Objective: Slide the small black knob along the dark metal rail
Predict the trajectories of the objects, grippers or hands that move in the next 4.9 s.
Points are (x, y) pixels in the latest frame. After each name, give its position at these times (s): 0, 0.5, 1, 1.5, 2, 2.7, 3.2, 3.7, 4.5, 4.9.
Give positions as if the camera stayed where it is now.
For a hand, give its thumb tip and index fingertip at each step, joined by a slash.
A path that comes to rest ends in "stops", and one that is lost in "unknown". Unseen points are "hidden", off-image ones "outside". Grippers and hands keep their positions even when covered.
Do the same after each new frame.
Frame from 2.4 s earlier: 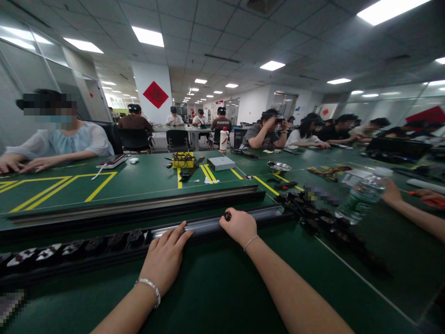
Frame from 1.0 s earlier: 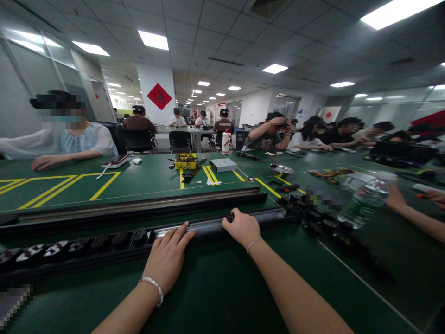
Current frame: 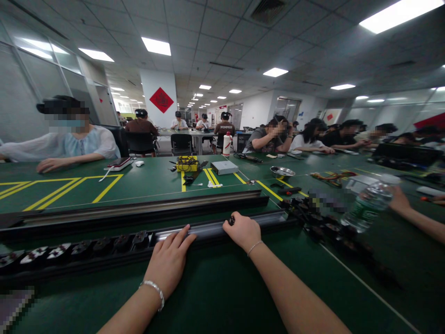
left hand: (180, 251)/(196, 236) (180, 251)/(195, 236) (180, 250)/(196, 236) (180, 251)/(196, 236) (181, 251)/(196, 236) (223, 240)/(225, 223) (231, 237)/(228, 221) (229, 237)/(227, 222) (220, 241)/(222, 223) (223, 241)/(223, 225)

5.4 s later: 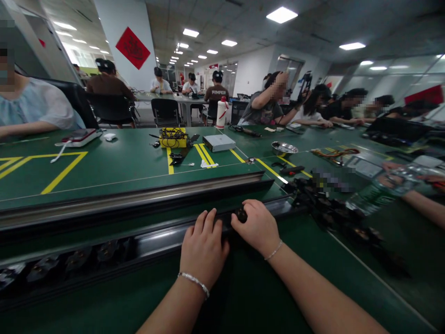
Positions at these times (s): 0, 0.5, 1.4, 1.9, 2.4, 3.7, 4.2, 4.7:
small black knob: (241, 215) (244, 212) (245, 214) (249, 215) (250, 216) stops
left hand: (224, 238)/(223, 223) (225, 238)/(224, 230) (223, 239)/(221, 229) (216, 239)/(215, 233) stops
right hand: (236, 214)/(241, 210) (240, 213)/(242, 211) (239, 213)/(243, 210) (241, 215)/(246, 212) (243, 215)/(247, 214) stops

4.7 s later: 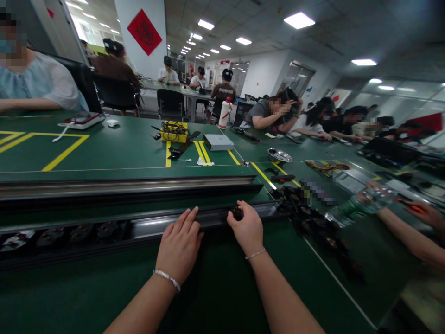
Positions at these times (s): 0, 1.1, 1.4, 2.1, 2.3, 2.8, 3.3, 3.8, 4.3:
left hand: (201, 232)/(201, 229) (199, 233)/(205, 217) stops
right hand: (233, 212)/(236, 211) (235, 213)/(237, 211) (235, 213)/(237, 211) (237, 212)/(240, 211) (237, 212)/(240, 212) (238, 212)/(239, 210) (239, 211)/(241, 210) (239, 212)/(241, 212) (236, 211)/(240, 203)

